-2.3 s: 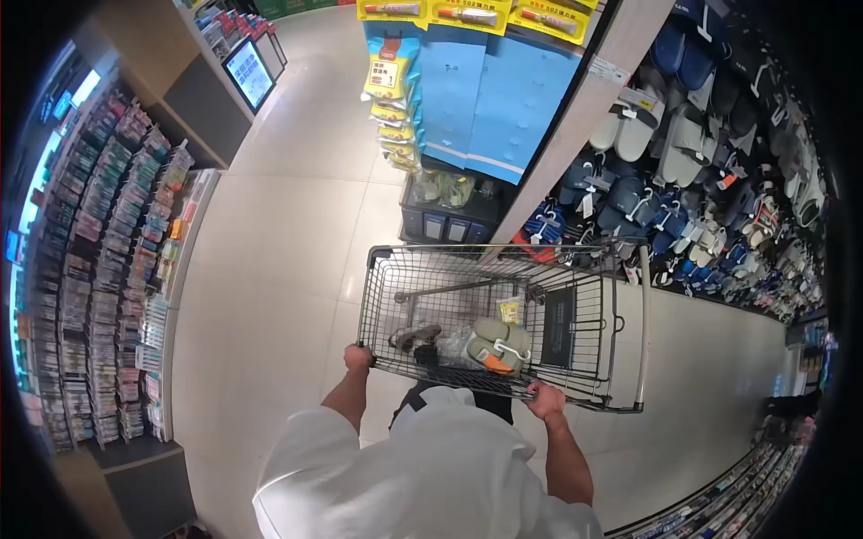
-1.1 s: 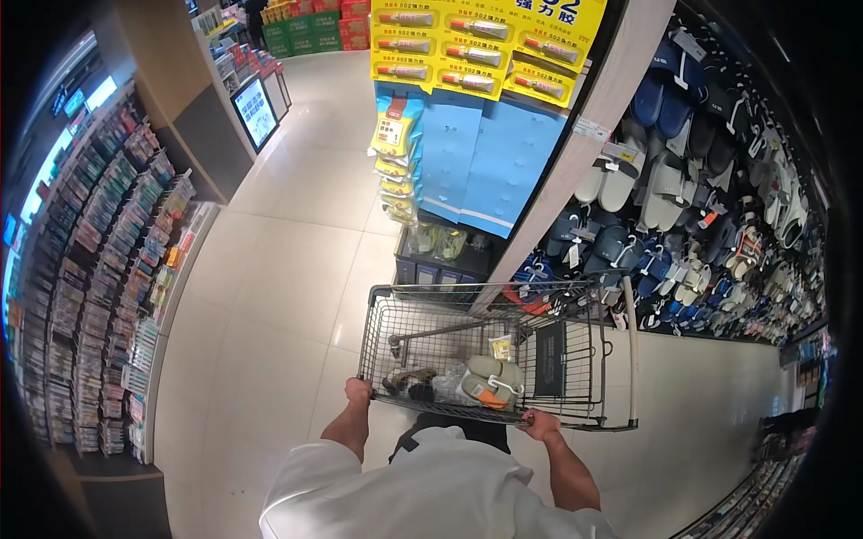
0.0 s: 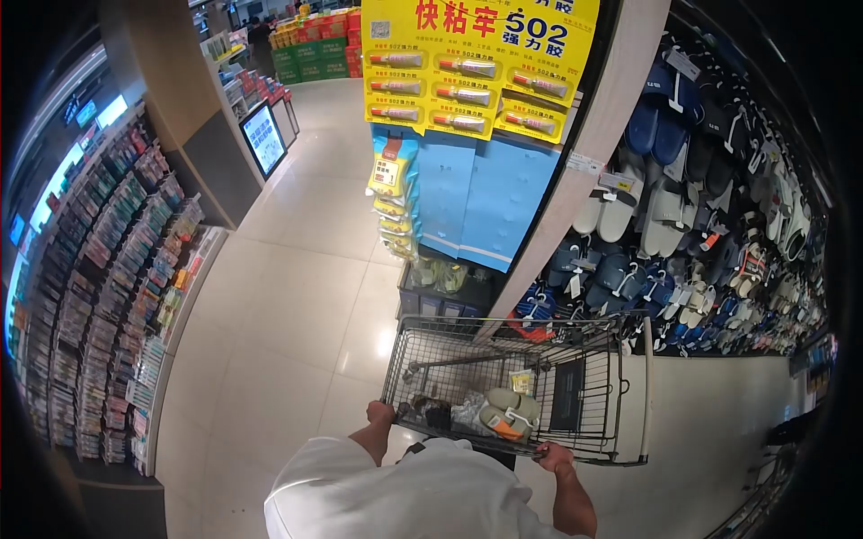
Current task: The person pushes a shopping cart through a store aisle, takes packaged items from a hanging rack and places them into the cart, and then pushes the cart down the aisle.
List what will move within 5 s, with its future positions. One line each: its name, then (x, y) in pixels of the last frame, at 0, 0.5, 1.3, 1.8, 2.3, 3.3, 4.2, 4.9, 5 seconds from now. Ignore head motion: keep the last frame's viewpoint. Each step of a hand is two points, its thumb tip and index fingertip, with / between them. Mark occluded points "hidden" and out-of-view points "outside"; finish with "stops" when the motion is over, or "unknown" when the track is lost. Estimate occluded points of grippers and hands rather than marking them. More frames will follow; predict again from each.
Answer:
metal wire shopping cart: (514, 385) (514, 377) (516, 371) (515, 373) (510, 376) (508, 389) (506, 398) stops
right hand: (534, 461)/(539, 452) (533, 454)/(539, 445) (536, 448)/(541, 439) (535, 449)/(540, 440) (530, 452)/(536, 443) (519, 467)/(530, 460) (507, 478)/(519, 474) stops

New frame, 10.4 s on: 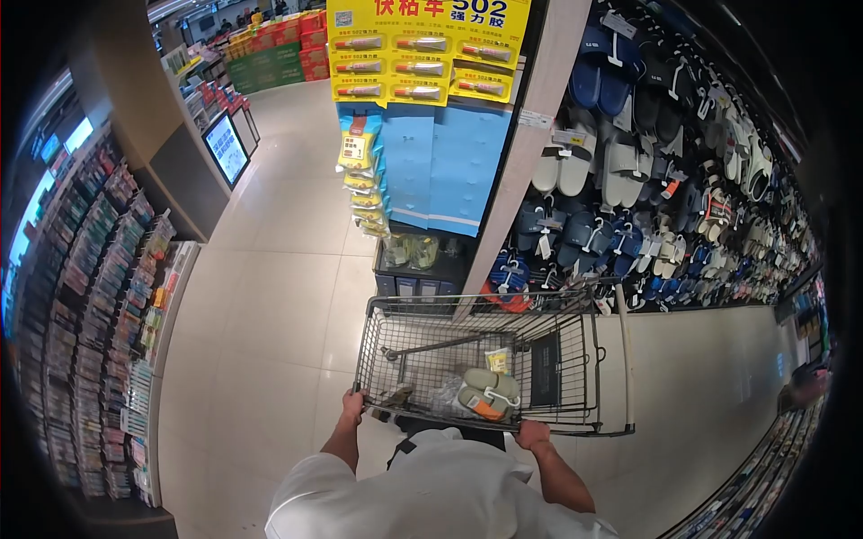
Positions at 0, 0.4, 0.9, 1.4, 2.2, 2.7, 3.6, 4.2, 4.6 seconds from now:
metal wire shopping cart: (491, 361) (491, 361) (491, 359) (490, 360) (487, 358) (487, 356) (485, 358) (489, 358) (503, 375)
left hand: (365, 391)/(364, 390) (372, 395)/(360, 394) (376, 397)/(354, 385) (369, 385)/(353, 385) (354, 375)/(358, 386) stops

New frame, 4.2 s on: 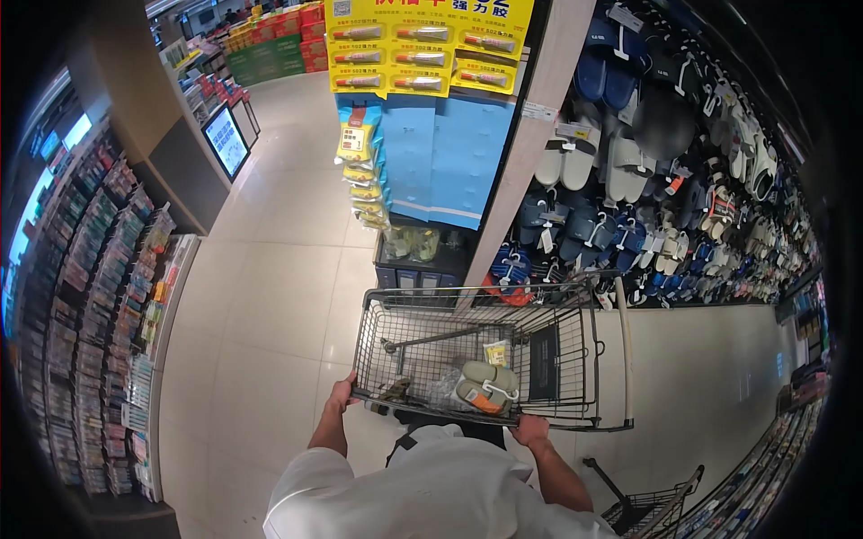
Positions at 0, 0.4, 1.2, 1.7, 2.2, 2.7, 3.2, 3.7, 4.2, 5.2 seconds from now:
metal wire shopping cart: (489, 353) (518, 375) (523, 373) (523, 372) (503, 354) (501, 356) (501, 353) (496, 328) (498, 310) (502, 309)
left hand: (354, 371)/(360, 382) (355, 372)/(361, 385) (368, 361)/(373, 377) (358, 370)/(364, 383) (360, 373)/(367, 380) (362, 375)/(366, 385) (368, 379)/(363, 385) (374, 373)/(365, 378) (380, 368)/(371, 379) (343, 102)/(340, 100)
right hand: (510, 430)/(520, 427) (513, 431)/(524, 430) (509, 429)/(521, 427) (517, 427)/(528, 431) (513, 428)/(527, 434) (516, 429)/(529, 432) (518, 424)/(530, 423) (520, 370)/(525, 367) (507, 349)/(516, 342) (447, 220)/(448, 217)

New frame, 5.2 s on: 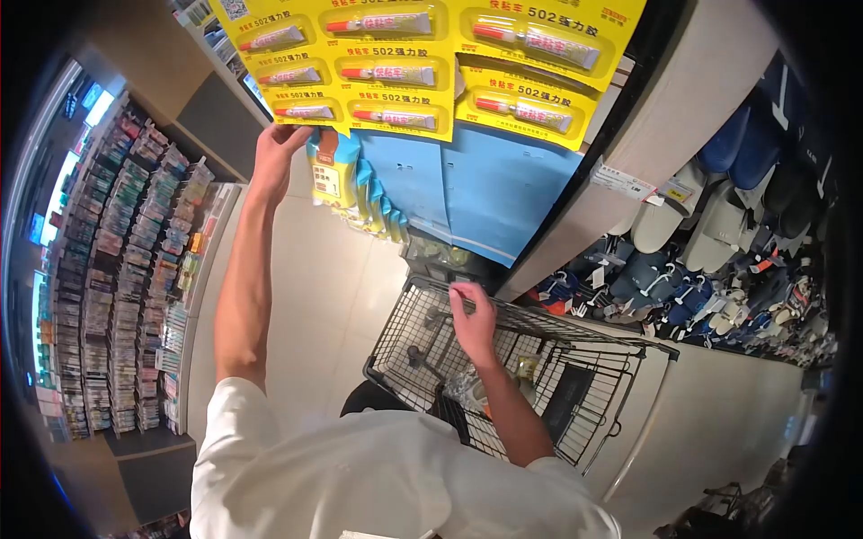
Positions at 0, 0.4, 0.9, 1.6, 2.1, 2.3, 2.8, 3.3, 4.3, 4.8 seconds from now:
left hand: (307, 125)/(307, 117) (311, 125)/(318, 115) (312, 122)/(318, 105) (313, 124)/(322, 107) (317, 122)/(322, 106) (318, 119)/(327, 103) (319, 119)/(328, 106) (320, 119)/(327, 108) (320, 118)/(329, 108) (310, 126)/(322, 113)
right hand: (453, 293)/(456, 286) (345, 178)/(362, 162) (326, 132)/(350, 118) (332, 128)/(345, 126) (337, 125)/(350, 127) (335, 128)/(344, 130) (328, 128)/(337, 128) (331, 132)/(350, 133) (336, 125)/(343, 135) (327, 132)/(338, 134)

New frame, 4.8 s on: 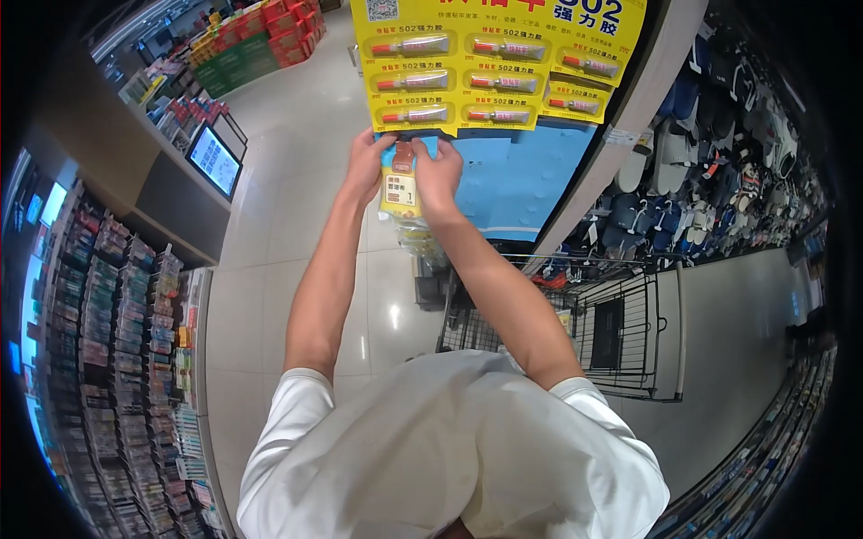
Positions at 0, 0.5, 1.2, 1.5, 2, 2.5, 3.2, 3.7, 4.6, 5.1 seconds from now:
yellow and blue sponge pack: (402, 181) (399, 184) (394, 183) (397, 183) (393, 183) (434, 234) (514, 335) (515, 341) (498, 341) (498, 341)
yellow and blue sponge pack: (411, 225) (411, 225) (411, 225) (411, 225) (411, 225) (411, 225) (411, 225) (411, 225) (414, 205) (406, 208)
left hand: (394, 136)/(400, 126) (386, 127)/(399, 122) (367, 140)/(388, 127) (390, 146)/(395, 132) (401, 145)/(401, 130) (398, 146)/(398, 134) (409, 143)/(408, 137) (410, 165)/(409, 157) stops
right hand: (418, 139)/(420, 142) (414, 139)/(412, 144) (414, 142)/(412, 146) (414, 141)/(410, 144) (411, 142)/(405, 144) (439, 198)/(435, 199) (533, 329)/(532, 328) (546, 322)/(552, 321) (426, 173)/(434, 169) (426, 175)/(430, 178)

